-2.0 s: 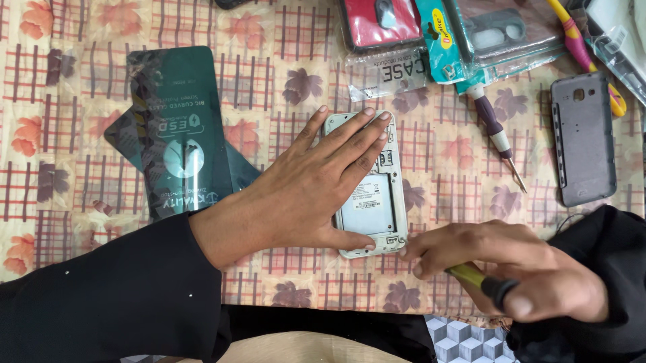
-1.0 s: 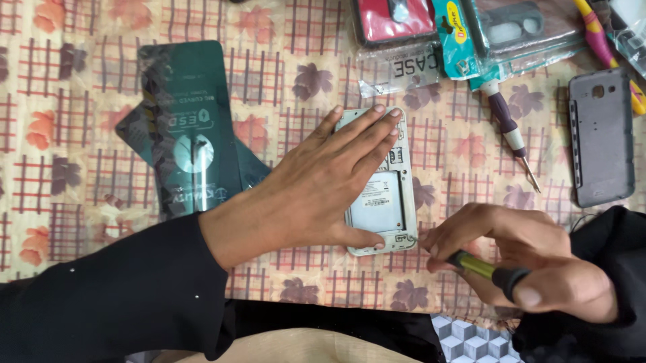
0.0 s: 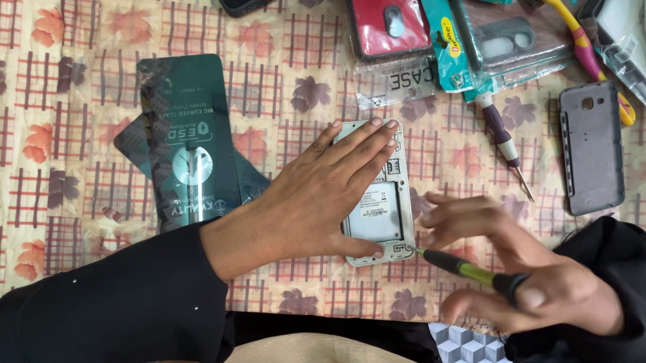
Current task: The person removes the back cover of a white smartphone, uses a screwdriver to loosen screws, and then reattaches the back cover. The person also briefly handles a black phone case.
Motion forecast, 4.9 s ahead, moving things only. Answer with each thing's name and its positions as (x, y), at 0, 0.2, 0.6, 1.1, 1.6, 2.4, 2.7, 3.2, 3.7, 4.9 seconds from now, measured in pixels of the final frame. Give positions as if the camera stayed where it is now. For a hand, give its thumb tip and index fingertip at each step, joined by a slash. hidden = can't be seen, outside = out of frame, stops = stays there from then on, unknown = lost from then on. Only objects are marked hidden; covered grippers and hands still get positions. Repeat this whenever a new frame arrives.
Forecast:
green and black screwdriver: (472, 272) (478, 294) (487, 289) (476, 283) (478, 281) (556, 282) (442, 262) (437, 263) (433, 261) (424, 263)
right hand: (510, 285)/(456, 275) (516, 314)/(461, 298) (529, 319)/(452, 288) (527, 309)/(461, 270) (523, 315)/(456, 272) (516, 281)/(481, 265) (437, 265)/(426, 253) (438, 270)/(404, 254) (437, 268)/(393, 253) (436, 262)/(383, 253)

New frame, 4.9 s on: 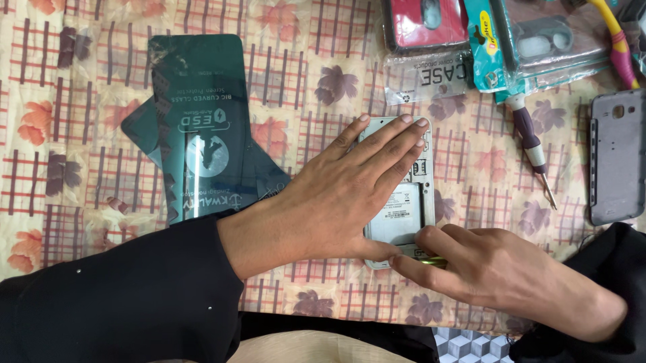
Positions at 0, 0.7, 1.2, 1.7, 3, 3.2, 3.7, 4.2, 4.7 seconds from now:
green and black screwdriver: (438, 262) (444, 257) (450, 259) (455, 264) (586, 252) (526, 301) (514, 299) (514, 300) (514, 309)
right hand: (448, 261)/(399, 251) (440, 269)/(405, 241) (457, 263)/(450, 237) (450, 277)/(423, 254) (507, 260)/(528, 229) (463, 300)/(466, 272) (480, 301)/(465, 278) (452, 297)/(465, 276) (570, 330)/(470, 286)

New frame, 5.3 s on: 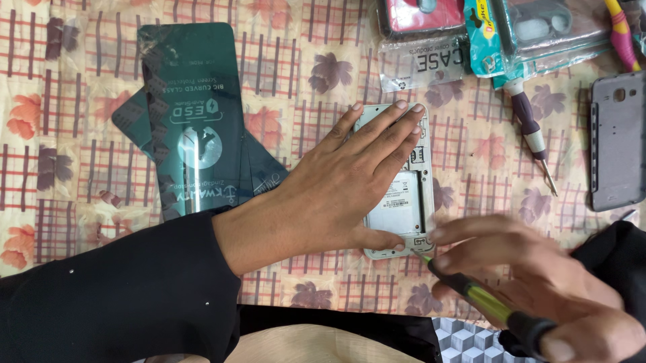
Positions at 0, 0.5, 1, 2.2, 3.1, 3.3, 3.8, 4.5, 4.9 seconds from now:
green and black screwdriver: (482, 299) (482, 316) (489, 282) (475, 306) (494, 298) (499, 308) (510, 287) (430, 264) (434, 264)
right hand: (565, 331)/(462, 283) (492, 344)/(458, 292) (470, 306)/(509, 285) (505, 340)/(459, 274) (507, 306)/(482, 289) (496, 306)/(457, 283) (475, 292)/(469, 289) (426, 277)/(397, 255) (417, 270)/(403, 249)

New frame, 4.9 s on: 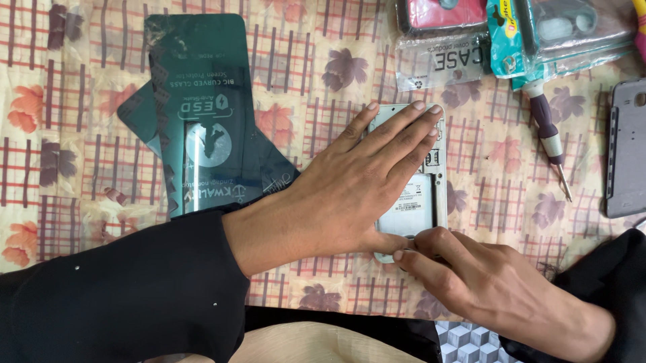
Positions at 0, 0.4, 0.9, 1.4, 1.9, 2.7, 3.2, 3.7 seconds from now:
green and black screwdriver: (444, 264) (436, 260) (436, 266) (544, 250) (544, 299) (527, 312) (494, 323) (508, 296)
right hand: (426, 269)/(414, 248) (429, 269)/(400, 246) (434, 275)/(404, 251) (516, 271)/(503, 245) (514, 290)/(481, 265) (526, 315)/(492, 288) (491, 340)/(456, 299) (567, 331)/(475, 285)

